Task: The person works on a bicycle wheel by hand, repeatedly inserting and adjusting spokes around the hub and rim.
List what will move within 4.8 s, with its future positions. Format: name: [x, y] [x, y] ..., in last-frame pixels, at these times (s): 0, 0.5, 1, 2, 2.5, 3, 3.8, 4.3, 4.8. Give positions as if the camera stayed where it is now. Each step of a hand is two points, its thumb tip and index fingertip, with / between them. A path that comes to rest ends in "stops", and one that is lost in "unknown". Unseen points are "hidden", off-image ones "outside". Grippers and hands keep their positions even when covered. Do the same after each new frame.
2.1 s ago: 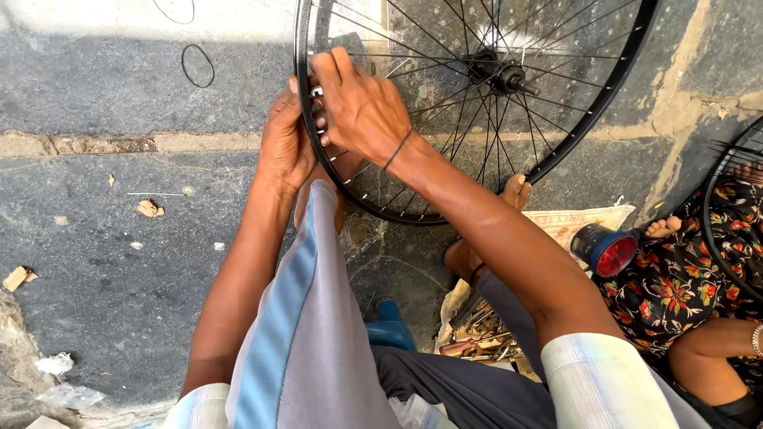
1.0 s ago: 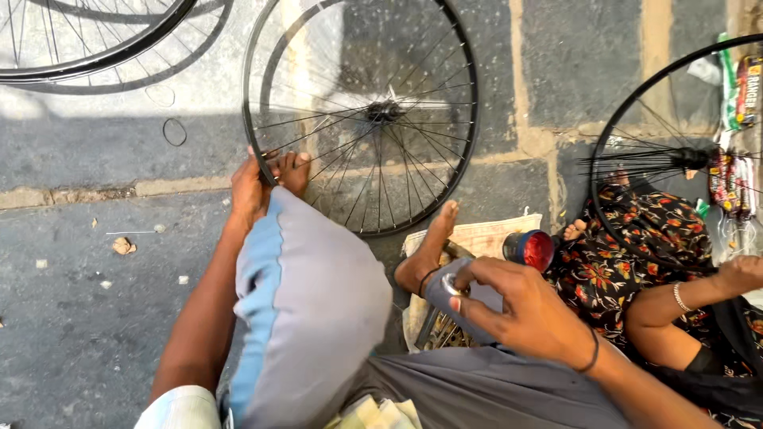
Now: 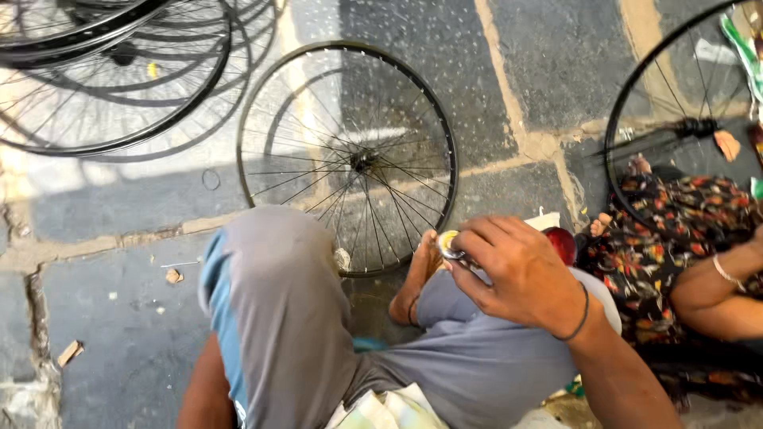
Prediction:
black spoked bicycle wheel: [349, 158] [341, 112] [402, 96] [402, 96] [427, 125] [434, 122] [433, 125] [423, 129] [432, 127]
round metal spoke wrench: [451, 244] [475, 211] [498, 204] [403, 200] [352, 124] [334, 124] [336, 124] [326, 128] [322, 128]
left hand: [235, 186]/[250, 191] [251, 183]/[263, 188] [276, 129]/[295, 141] [244, 125]/[255, 134] [301, 107]/[324, 117] [309, 104]/[326, 115] [309, 108]/[329, 118] [301, 112]/[327, 108] [302, 108]/[321, 117]
right hand: [452, 245]/[459, 225] [481, 240]/[474, 214] [502, 232]/[506, 206] [412, 220]/[413, 201] [348, 136]/[356, 113] [333, 129]/[338, 104] [338, 137]/[340, 122] [331, 133]/[338, 115] [343, 139]/[328, 114]

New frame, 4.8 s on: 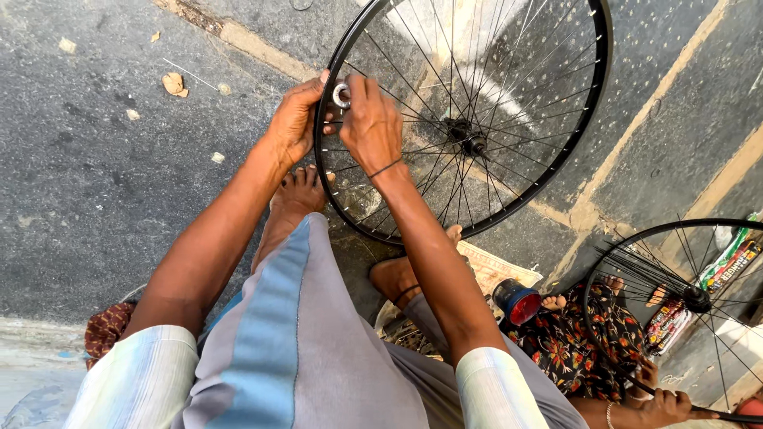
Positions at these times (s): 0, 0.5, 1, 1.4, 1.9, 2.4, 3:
black spoked bicycle wheel: [461, 114] [470, 117] [474, 123] [476, 123] [474, 123] [471, 115] [475, 106]
left hand: [325, 70]/[339, 87] [322, 75]/[340, 89] [326, 78]/[345, 88] [324, 80]/[336, 90] [319, 74]/[331, 89] [308, 13]/[337, 66] [320, 85]/[333, 90]
right hand: [358, 112]/[353, 82] [344, 119]/[353, 99] [350, 120]/[357, 99] [349, 113]/[348, 97] [342, 108]/[346, 90] [333, 105]/[345, 94] [344, 119]/[349, 88]

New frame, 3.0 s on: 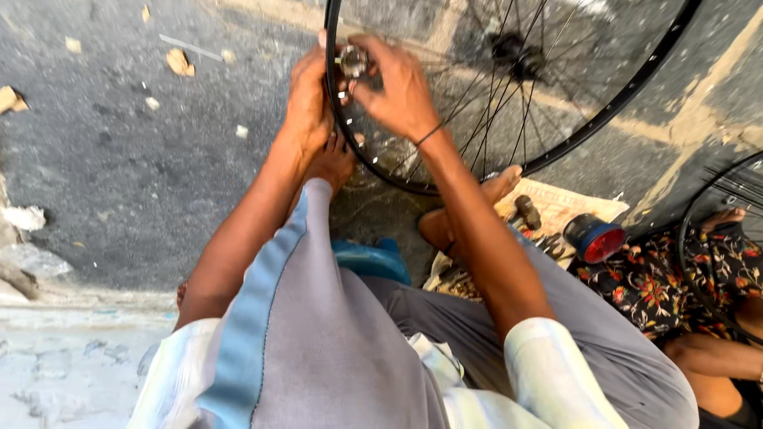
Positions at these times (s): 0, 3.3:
black spoked bicycle wheel: [510, 43] [500, 70]

